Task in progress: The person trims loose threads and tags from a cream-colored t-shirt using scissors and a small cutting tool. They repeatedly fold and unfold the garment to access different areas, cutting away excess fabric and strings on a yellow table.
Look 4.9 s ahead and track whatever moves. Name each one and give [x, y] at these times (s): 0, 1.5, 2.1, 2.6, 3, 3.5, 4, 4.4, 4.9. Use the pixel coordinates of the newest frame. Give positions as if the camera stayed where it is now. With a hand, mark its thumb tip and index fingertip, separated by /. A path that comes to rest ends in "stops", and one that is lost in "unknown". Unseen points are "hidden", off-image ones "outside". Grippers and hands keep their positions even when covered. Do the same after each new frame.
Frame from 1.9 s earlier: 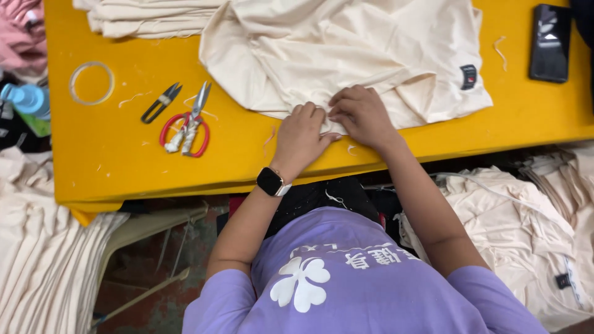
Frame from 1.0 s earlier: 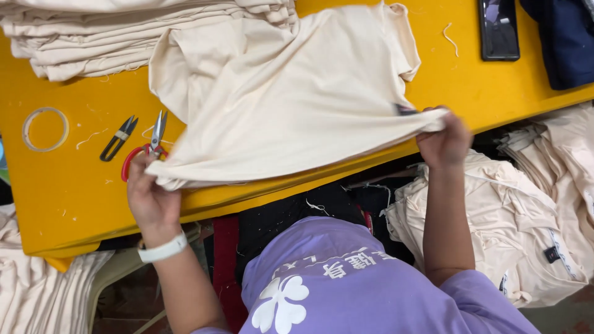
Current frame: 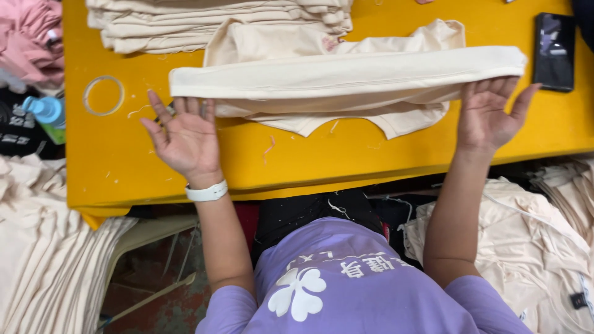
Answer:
cream t-shirt: [339, 79] [343, 78] [337, 79] [351, 61] [334, 68] [344, 64] [336, 77] [341, 82] [340, 82]
red-handled scissors: [205, 130] [205, 130] [205, 130] [205, 130] [152, 115] outside [264, 114] [274, 121] [277, 135]
left hand: [145, 122]/[151, 95] [209, 129]/[179, 108] [186, 117]/[171, 100] [182, 109]/[175, 115] [166, 142]/[154, 126] [247, 11]/[240, 1] [286, 132]/[273, 107] [282, 144]/[273, 127] [261, 152]/[273, 137]
right hand: [535, 88]/[521, 67] [578, 89]/[562, 100] [576, 97]/[527, 113] [469, 106]/[512, 52] [478, 87]/[514, 67] [440, 57]/[443, 55] [338, 123]/[333, 117] [316, 132]/[314, 130] [327, 117]/[327, 120]

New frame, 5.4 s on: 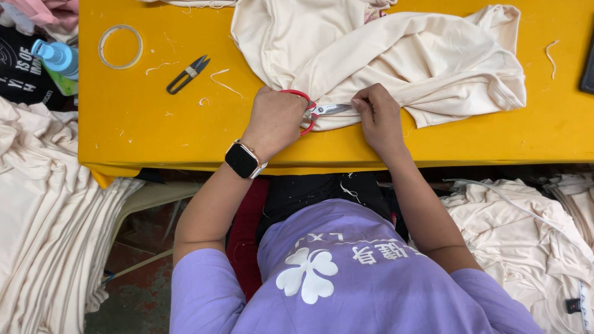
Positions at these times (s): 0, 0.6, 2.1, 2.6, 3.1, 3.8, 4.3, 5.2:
cream t-shirt: [379, 60] [374, 64] [374, 64] [372, 65] [374, 65] [372, 62] [370, 47] [373, 51]
red-handled scissors: [313, 110] [314, 89] [305, 81] [295, 93] [305, 105] [327, 88] outside [357, 106]
left hand: [290, 123]/[299, 114] [310, 110]/[305, 89] [309, 99]/[301, 88] [289, 121]/[288, 103] [282, 118]/[292, 109] [310, 107]/[306, 92] [202, 17]/[180, 3] [345, 127]/[339, 109]
right hand: [356, 97]/[357, 100] [401, 121]/[400, 122] [383, 188]/[382, 193] [338, 116]/[333, 115] [351, 107]/[348, 107] [538, 69]/[534, 79] [487, 93]/[501, 93] [419, 90]/[423, 69]

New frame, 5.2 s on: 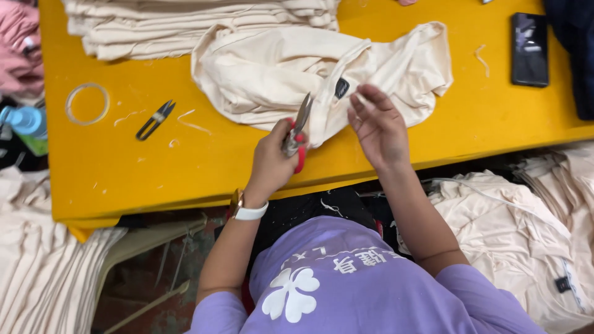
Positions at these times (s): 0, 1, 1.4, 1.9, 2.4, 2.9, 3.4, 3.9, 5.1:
red-handled scissors: [297, 135] [281, 153] [269, 134] [268, 144] [289, 146] [300, 138] [301, 139] [260, 160] [274, 140]
left hand: [306, 149]/[298, 134] [302, 151]/[285, 150] [297, 141]/[277, 135] [298, 148]/[277, 144] [297, 160]/[285, 145] [304, 150]/[292, 138] [308, 152]/[295, 140] [242, 174]/[252, 151] [303, 139]/[288, 137]
right hand: [367, 107]/[367, 89] [315, 148]/[324, 125] [313, 153]/[320, 130] [312, 151]/[319, 127] [312, 153]/[319, 129] [313, 154]/[318, 127] [308, 154]/[313, 124] [315, 152]/[321, 118] [320, 146]/[335, 112]

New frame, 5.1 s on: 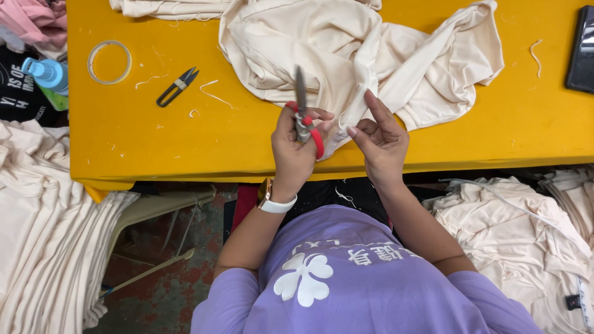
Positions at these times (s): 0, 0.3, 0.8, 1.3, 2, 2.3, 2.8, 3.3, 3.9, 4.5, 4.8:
red-handled scissors: [303, 119] [292, 112] [315, 153] [326, 150] [329, 150] [309, 140] [293, 99] [331, 114] [328, 113] [297, 114] [292, 141]
left hand: [335, 122]/[319, 117] [321, 112]/[306, 107] [305, 176]/[305, 149] [317, 175]/[317, 147] [316, 178]/[321, 153] [324, 159]/[322, 136] [323, 105]/[311, 96] [339, 131]/[335, 115] [329, 135]/[330, 117] [300, 132]/[289, 121] [269, 160]/[280, 137]
right hand: [348, 131]/[371, 95] [349, 130]/[372, 95] [353, 129]/[379, 92] [353, 130]/[380, 93] [351, 130]/[376, 95] [352, 127]/[373, 94] [349, 133]/[371, 95] [347, 134]/[366, 99] [341, 133]/[359, 97] stops

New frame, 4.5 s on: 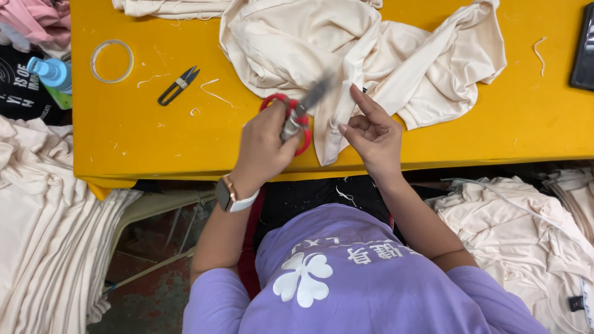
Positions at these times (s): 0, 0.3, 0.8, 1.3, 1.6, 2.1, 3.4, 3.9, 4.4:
red-handled scissors: [297, 113] [292, 139] [293, 136] [311, 111] [309, 105] [297, 107] [300, 140] [312, 125] [312, 153]
left hand: [300, 131]/[289, 120] [269, 159]/[280, 136] [273, 154]/[285, 135] [337, 122]/[324, 110] [335, 120]/[323, 106] [319, 119]/[306, 110] [283, 153]/[289, 135] [324, 138]/[314, 125] [326, 166]/[315, 156]
right hand: [341, 129]/[356, 92] [343, 130]/[358, 92] [341, 129]/[357, 92] [342, 129]/[360, 92] [343, 127]/[362, 91] [340, 130]/[359, 94] [340, 129]/[358, 95] [344, 128]/[350, 102] [348, 118]/[365, 83]

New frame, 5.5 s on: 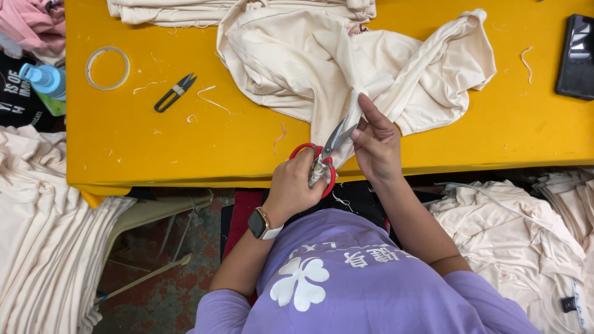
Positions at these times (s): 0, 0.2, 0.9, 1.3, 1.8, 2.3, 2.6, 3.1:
red-handled scissors: [324, 156] [326, 155] [329, 152] [330, 151] [331, 150] [330, 150] [330, 151] [313, 131]
left hand: [323, 178]/[317, 164] [324, 177]/[319, 163] [323, 176]/[323, 157] [327, 174]/[324, 154] [329, 173]/[328, 154] [328, 175]/[326, 158] [327, 176]/[325, 159] [331, 142]/[317, 130]
right hand: [349, 135]/[362, 99] [350, 135]/[367, 99] [351, 133]/[373, 99] [354, 129]/[375, 98] [352, 130]/[373, 99] [348, 132]/[369, 98] [349, 134]/[371, 100] [347, 126]/[346, 97]

